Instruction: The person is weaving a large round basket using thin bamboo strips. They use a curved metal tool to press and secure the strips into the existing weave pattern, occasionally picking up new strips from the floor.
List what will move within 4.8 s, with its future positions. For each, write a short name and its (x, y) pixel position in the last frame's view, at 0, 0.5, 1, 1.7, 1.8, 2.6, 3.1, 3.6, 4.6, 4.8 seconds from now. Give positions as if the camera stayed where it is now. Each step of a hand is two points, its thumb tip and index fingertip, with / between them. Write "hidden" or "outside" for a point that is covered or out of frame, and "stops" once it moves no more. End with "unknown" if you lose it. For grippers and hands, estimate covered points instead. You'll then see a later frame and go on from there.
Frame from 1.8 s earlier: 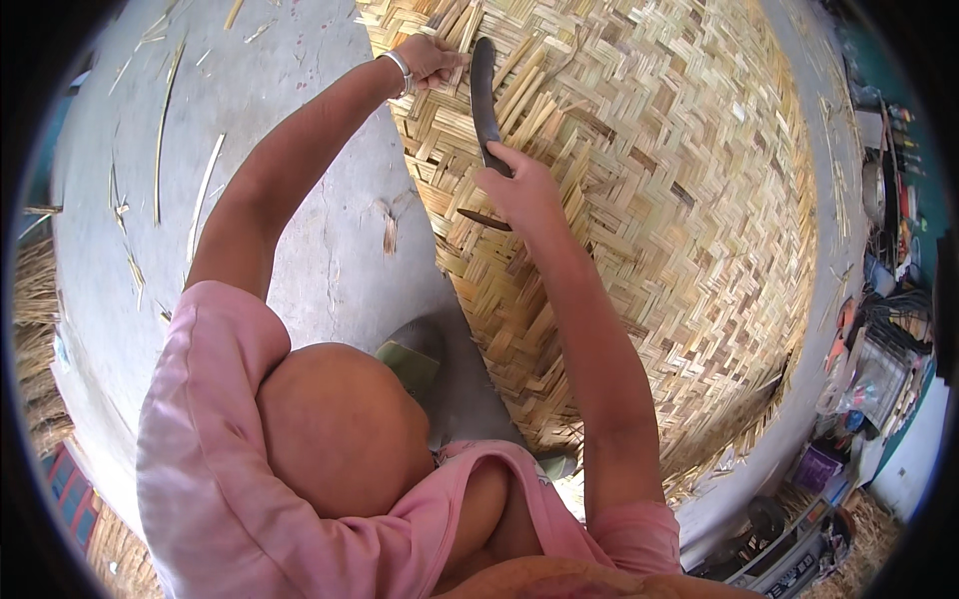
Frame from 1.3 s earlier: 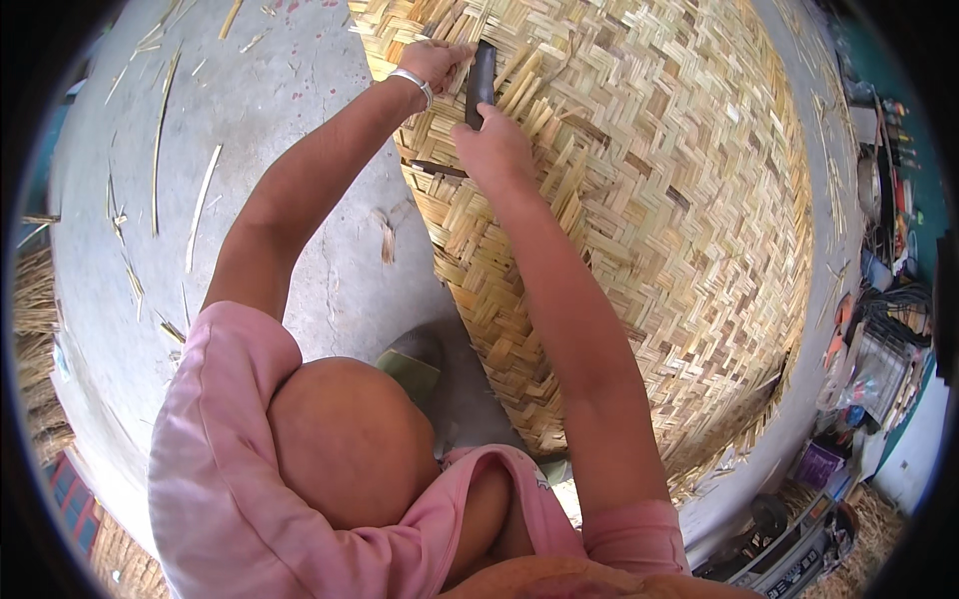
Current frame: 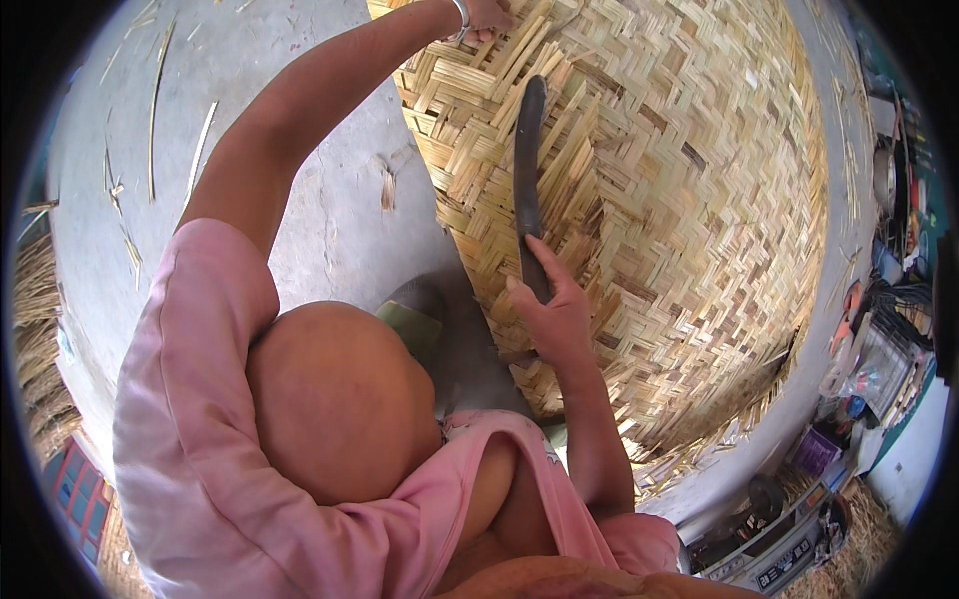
curved metal knife: (526, 202) (502, 216) (499, 214) (501, 179) (505, 147) (519, 122) (498, 99) (495, 69) stops
left hand: (513, 23)/(501, 23) (486, 13)/(484, 10) (516, 17)/(505, 25) (459, 33)/(475, 30) (475, 23)/(477, 25) (505, 37)/(493, 38) (485, 21)/(466, 25) (503, 9)/(486, 19) (497, 22)/(480, 30) (499, 31)/(459, 29)
right hand: (513, 285)/(532, 241) (493, 294)/(512, 251) (485, 296)/(505, 254) (494, 257)/(508, 217) (497, 217)/(512, 182) (502, 178)/(516, 149) (489, 143)/(502, 125) (477, 95)/(501, 77) (471, 94)/(489, 76) (473, 94)/(489, 82)

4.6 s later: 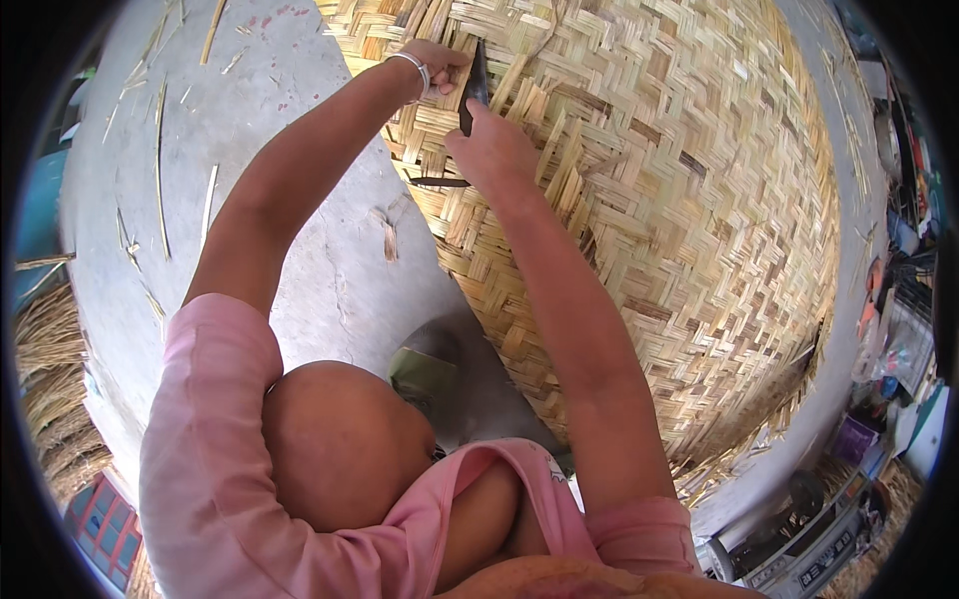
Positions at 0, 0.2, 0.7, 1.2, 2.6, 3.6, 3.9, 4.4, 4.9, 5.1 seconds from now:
curved metal knife: (474, 102) (474, 100) (501, 241) (557, 239) (497, 171) (489, 150) (508, 254) (550, 263) (535, 263) (521, 245)
left hand: (475, 57)/(459, 67) (479, 65)/(439, 68) (471, 59)/(443, 54) (505, 95)/(504, 97) (470, 87)/(466, 91) (482, 95)/(461, 90) (475, 92)/(458, 87) (501, 133)/(497, 132) (474, 126)/(474, 127) (495, 109)/(484, 112)
right hand: (457, 137)/(475, 114) (460, 136)/(475, 121) (518, 321)/(533, 269) (549, 324)/(564, 271) (500, 223)/(507, 196) (475, 198)/(498, 166) (513, 330)/(527, 283) (537, 347)/(553, 292) (521, 345)/(535, 290) (516, 325)/(525, 275)

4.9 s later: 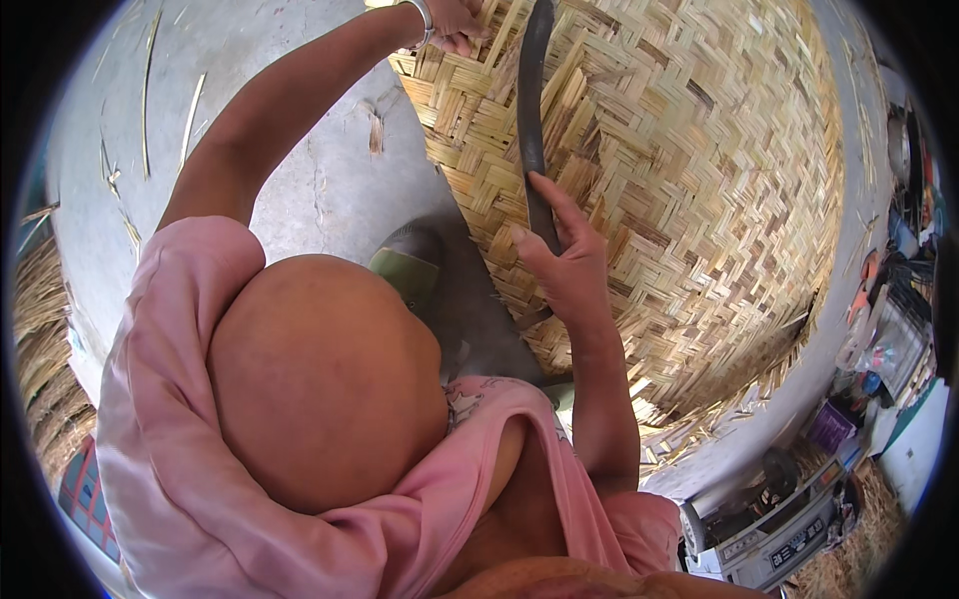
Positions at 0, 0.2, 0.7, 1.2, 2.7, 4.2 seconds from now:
curved metal knife: (532, 147) (518, 131) (511, 87) (514, 70) (576, 179) (529, 103)
left hand: (476, 31)/(476, 32) (499, 13)/(488, 17) (495, 4)/(481, 16) outside/(479, 15) (508, 2)/outside (524, 15)/(504, 31)
right hand: (512, 233)/(530, 180) (506, 214)/(519, 166) (524, 125)/(517, 109) (502, 105)/(513, 92) (562, 267)/(578, 217) (530, 145)/(533, 129)

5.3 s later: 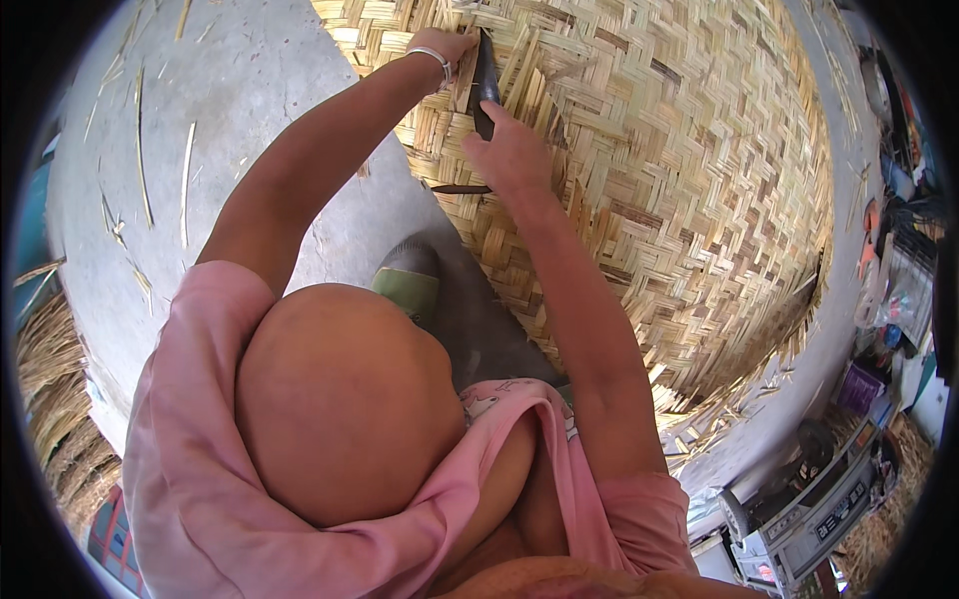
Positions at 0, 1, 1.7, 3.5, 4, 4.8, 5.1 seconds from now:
curved metal knife: (485, 96) (510, 125) (499, 111) (481, 86) (483, 102) (483, 100) (499, 144)
left hand: (484, 39)/(471, 52) (482, 44)/(463, 38) (477, 30)/(467, 34) (484, 50)/(462, 60) (473, 54)/(452, 57) (475, 44)/(454, 45) (468, 47)/(450, 60)
right hand: (475, 140)/(494, 107) (507, 187)/(520, 151) (506, 166)/(513, 135) (466, 124)/(487, 94) (472, 152)/(493, 121) (471, 153)/(491, 124) (498, 208)/(513, 179)

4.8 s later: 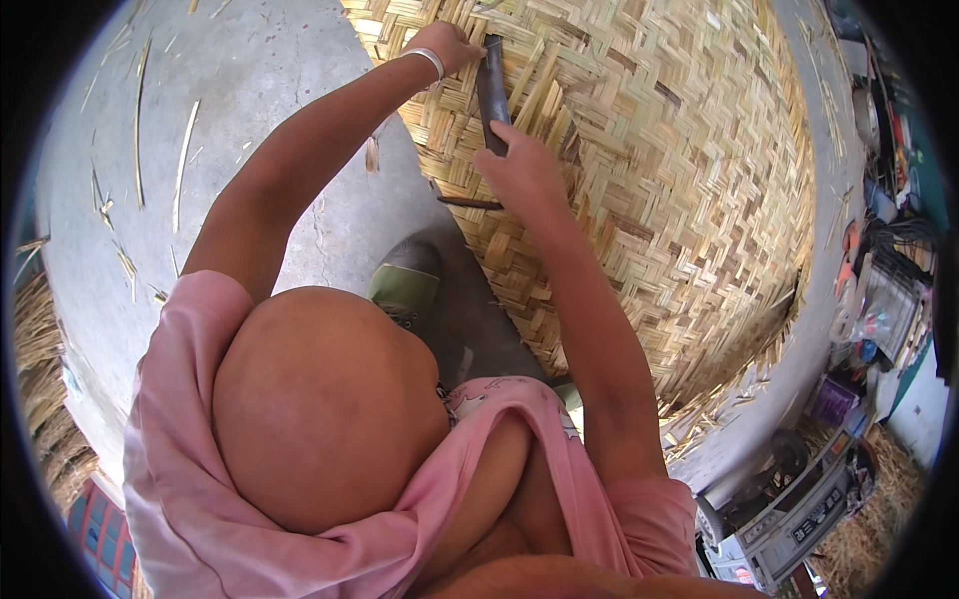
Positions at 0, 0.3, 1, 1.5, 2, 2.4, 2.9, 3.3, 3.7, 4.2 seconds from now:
curved metal knife: (493, 108) (507, 151) (505, 111) (489, 93) (543, 201) (577, 177) (579, 179) (573, 174) (524, 177) (522, 154)
left hand: (483, 51)/(461, 50) (478, 54)/(459, 65) (474, 58)/(468, 63) (477, 52)/(459, 57) (469, 50)/(458, 45) (522, 99)/(528, 93) (521, 108)/(517, 113) (516, 121)/(501, 123) (503, 112)/(489, 119) (496, 77)/(492, 90)
right hand: (480, 158)/(497, 131) (506, 214)/(518, 186) (505, 158)/(511, 130) (482, 136)/(496, 104) (548, 271)/(557, 225) (561, 255)/(576, 203) (563, 255)/(579, 203) (558, 245)/(571, 196) (528, 242)/(532, 206) (528, 212)/(528, 184)

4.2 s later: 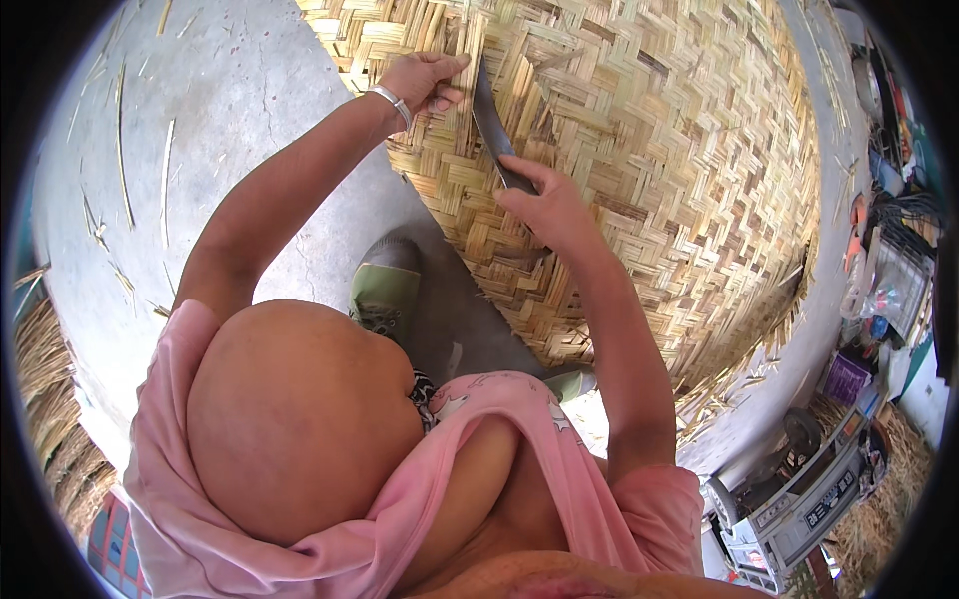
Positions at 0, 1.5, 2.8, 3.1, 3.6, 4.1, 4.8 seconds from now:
curved metal knife: (494, 138) (488, 119) (558, 204) (553, 206) (548, 200) (489, 212) (503, 173)
left hand: (464, 60)/(463, 74) (458, 72)/(460, 83) (491, 87)/(482, 84) (491, 101)/(485, 100) (498, 91)/(496, 99) (500, 116)/(477, 109) (480, 103)/(462, 115)
right hand: (503, 199)/(504, 169) (476, 163)/(493, 129) (553, 302)/(564, 245) (548, 297)/(561, 241) (539, 292)/(554, 236) (505, 313)/(509, 254) (512, 238)/(514, 203)

